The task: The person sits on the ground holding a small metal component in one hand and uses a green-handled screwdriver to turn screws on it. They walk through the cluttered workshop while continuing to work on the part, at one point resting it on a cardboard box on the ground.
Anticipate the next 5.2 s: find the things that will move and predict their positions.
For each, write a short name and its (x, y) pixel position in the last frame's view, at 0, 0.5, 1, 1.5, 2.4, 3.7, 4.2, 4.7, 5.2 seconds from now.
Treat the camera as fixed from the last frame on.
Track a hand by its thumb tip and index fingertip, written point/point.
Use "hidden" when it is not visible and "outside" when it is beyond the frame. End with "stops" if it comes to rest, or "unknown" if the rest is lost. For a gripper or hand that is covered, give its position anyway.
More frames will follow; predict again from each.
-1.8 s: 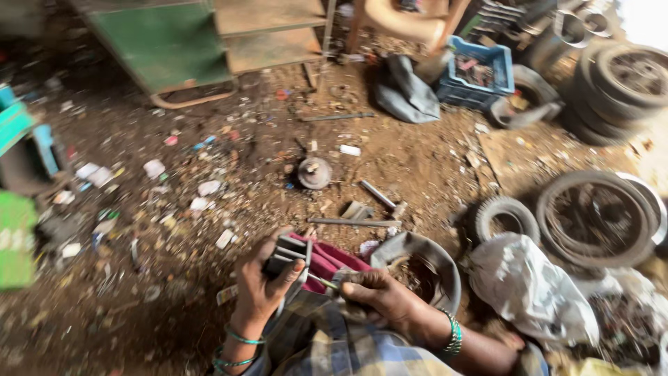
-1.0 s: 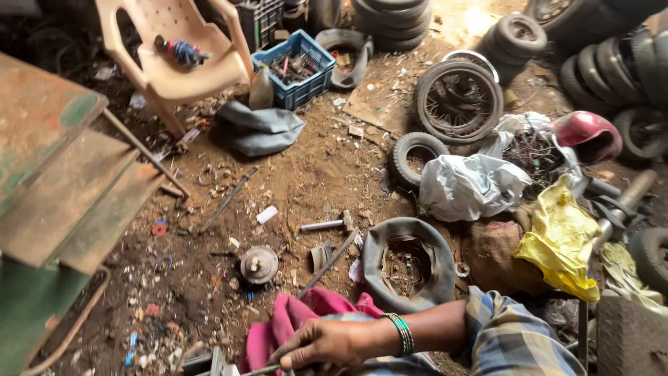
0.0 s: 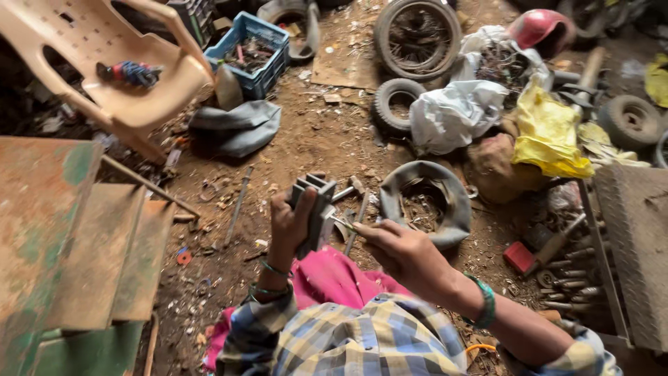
gray finned metal component: (314, 211) (337, 224) (323, 223) (302, 228) (295, 226) (302, 226) stops
green-handled screwdriver: (358, 231) (388, 269) (386, 258) (355, 255) (338, 249) (355, 261) (356, 275) (359, 266) (349, 260)
left hand: (315, 189)/(322, 176) (340, 213)/(341, 190) (332, 210)/(328, 189) (306, 220)/(310, 195) (302, 218)/(297, 193) (308, 217)/(309, 197) (312, 223)/(311, 198) (311, 219)/(310, 196) (310, 218)/(310, 195)
right hand: (373, 250)/(360, 230) (408, 263)/(381, 249) (388, 258)/(387, 222) (361, 268)/(353, 245) (348, 271)/(339, 247) (352, 270)/(349, 246) (364, 277)/(348, 266) (361, 271)/(358, 245) (359, 273)/(353, 253)

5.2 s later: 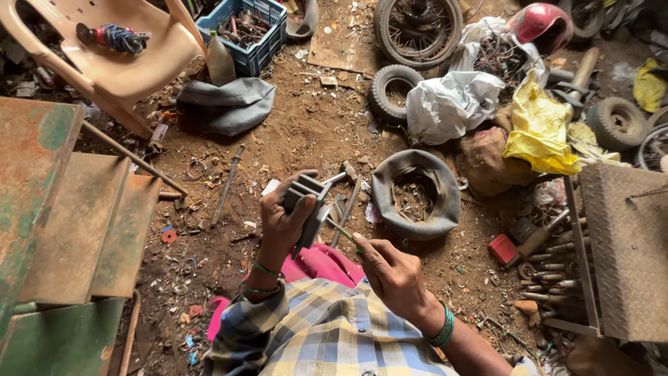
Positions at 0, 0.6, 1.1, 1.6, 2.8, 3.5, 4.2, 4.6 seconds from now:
gray finned metal component: (307, 207) (305, 217) (296, 219) (301, 228) (313, 215) (335, 205) (340, 218) (333, 224)
green-handled screwdriver: (354, 241) (355, 254) (358, 261) (358, 266) (368, 265) (390, 247) (400, 263) (389, 265)
left hand: (314, 196)/(314, 173) (314, 213)/(312, 184) (303, 217)/(301, 186) (305, 223)/(308, 194) (320, 212)/(321, 183) (339, 198)/(339, 175) (351, 214)/(345, 183) (342, 222)/(341, 193)
right hand: (362, 255)/(358, 234) (361, 254)/(353, 246) (371, 264)/(351, 249) (360, 277)/(357, 262) (378, 262)/(359, 250) (409, 237)/(389, 230) (413, 263)/(388, 248) (389, 279)/(387, 263)

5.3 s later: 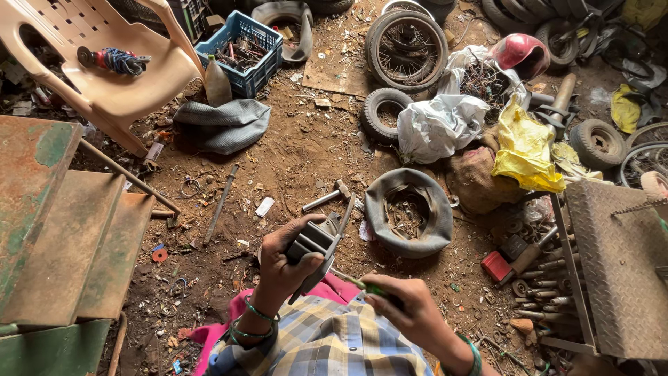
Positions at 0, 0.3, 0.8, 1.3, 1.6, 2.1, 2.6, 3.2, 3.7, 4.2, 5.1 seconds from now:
gray finned metal component: (312, 252) (306, 248) (304, 243) (300, 241) (303, 248) (310, 243) (312, 247) (313, 232) (323, 234) (321, 232) (315, 236)
green-handled screwdriver: (368, 288) (369, 290) (361, 284) (362, 282) (358, 296) (366, 284) (364, 290) (372, 278) (370, 284) (362, 265) (357, 272)
left hand: (324, 256)/(320, 219) (316, 251)/(314, 215) (316, 245)/(312, 210) (305, 238)/(307, 208) (316, 251)/(312, 214) (317, 243)/(316, 210) (313, 251)/(321, 215) (313, 222)/(320, 200) (331, 230)/(333, 203) (326, 222)/(329, 203) (322, 230)/(322, 206)
right hand: (370, 301)/(363, 280) (372, 302)/(354, 275) (376, 291)/(355, 279) (359, 293)/(357, 260) (370, 290)/(351, 286) (362, 296)/(360, 267) (375, 292)/(354, 276) (365, 290)/(366, 250) (379, 286)/(363, 273) (370, 281)/(365, 256) (368, 293)/(364, 275)

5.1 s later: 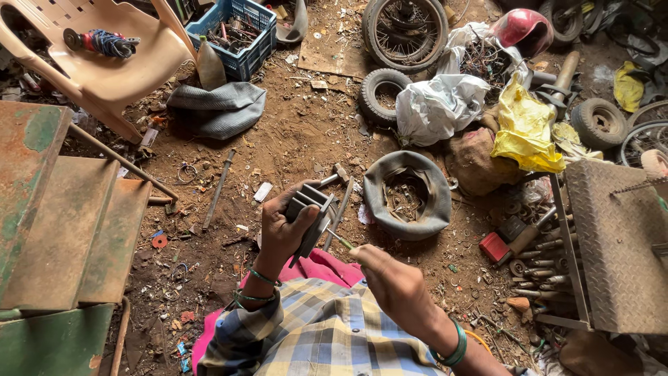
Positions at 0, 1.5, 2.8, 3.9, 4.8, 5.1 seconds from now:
gray finned metal component: (310, 214) (315, 227) (308, 226) (325, 220) (330, 216) (333, 214)
green-handled screwdriver: (353, 250) (365, 279) (365, 264) (368, 244) (380, 253) (374, 251)
left hand: (317, 207)/(316, 184) (326, 230)/(326, 196) (317, 224)/(317, 196) (321, 194)/(331, 197) (305, 180)/(330, 188) (312, 178)/(336, 193)
right hand: (364, 271)/(360, 253) (373, 270)/(357, 278) (372, 271)/(368, 239) (371, 256)/(372, 238) (379, 264)/(376, 243) (373, 260)/(372, 241)

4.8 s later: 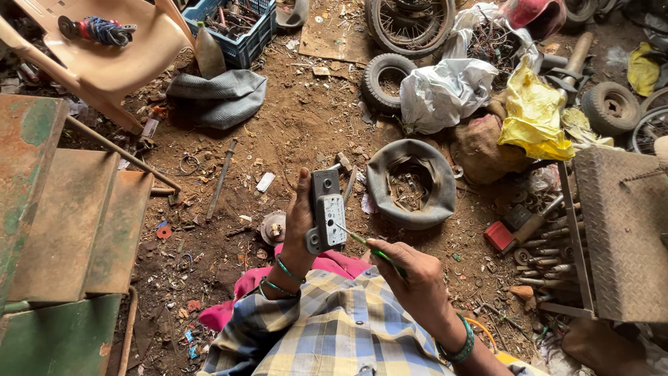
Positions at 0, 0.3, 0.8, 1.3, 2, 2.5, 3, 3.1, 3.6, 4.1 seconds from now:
gray finned metal component: (326, 210) (329, 208) (327, 207) (321, 201) (331, 204) (310, 189) (322, 190) (323, 192) (330, 199) (336, 212)
green-handled screwdriver: (375, 250) (369, 247) (396, 226) (377, 252) (371, 255) (362, 235) (395, 230) (387, 231) (397, 228) (396, 236)
left hand: (299, 174)/(326, 181) (306, 172)/(331, 186) (295, 177)/(325, 184) (287, 169)/(318, 176) (321, 177)/(331, 188) (288, 165)/(307, 176) (290, 169)/(308, 168) (295, 171)/(312, 171) (304, 181)/(323, 184) (314, 176)/(336, 181)
right hand: (374, 260)/(370, 239) (369, 256)/(367, 236) (389, 223)/(392, 210) (376, 262)/(371, 244) (378, 268)/(374, 252) (370, 248)/(368, 231) (390, 236)/(390, 218) (384, 237)/(384, 219) (389, 232)/(391, 215) (392, 244)/(390, 226)

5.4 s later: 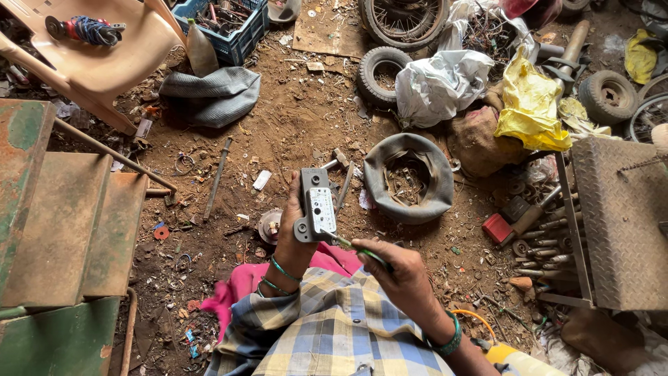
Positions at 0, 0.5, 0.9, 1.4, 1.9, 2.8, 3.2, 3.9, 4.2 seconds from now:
gray finned metal component: (316, 205) (322, 213) (324, 215) (320, 220) (306, 213) (310, 226) (305, 228) (308, 228) (302, 217)
green-handled screwdriver: (363, 251) (372, 232) (372, 231) (362, 256) (361, 248) (366, 279) (357, 268) (358, 272) (358, 260)
left hand: (293, 175)/(316, 182) (303, 178)/(322, 184) (309, 180)/(329, 190) (337, 210)/(329, 192) (321, 200)/(319, 188) (323, 230)/(326, 196) (321, 231)/(320, 199) (325, 237)/(324, 194) (310, 219)/(312, 180)
right hand: (361, 260)/(356, 243) (373, 244)/(367, 228) (373, 243)/(368, 227) (365, 258)/(355, 252) (369, 254)/(356, 236) (384, 270)/(357, 259) (358, 278)/(347, 255) (366, 279)/(347, 265) (353, 272)/(345, 241)

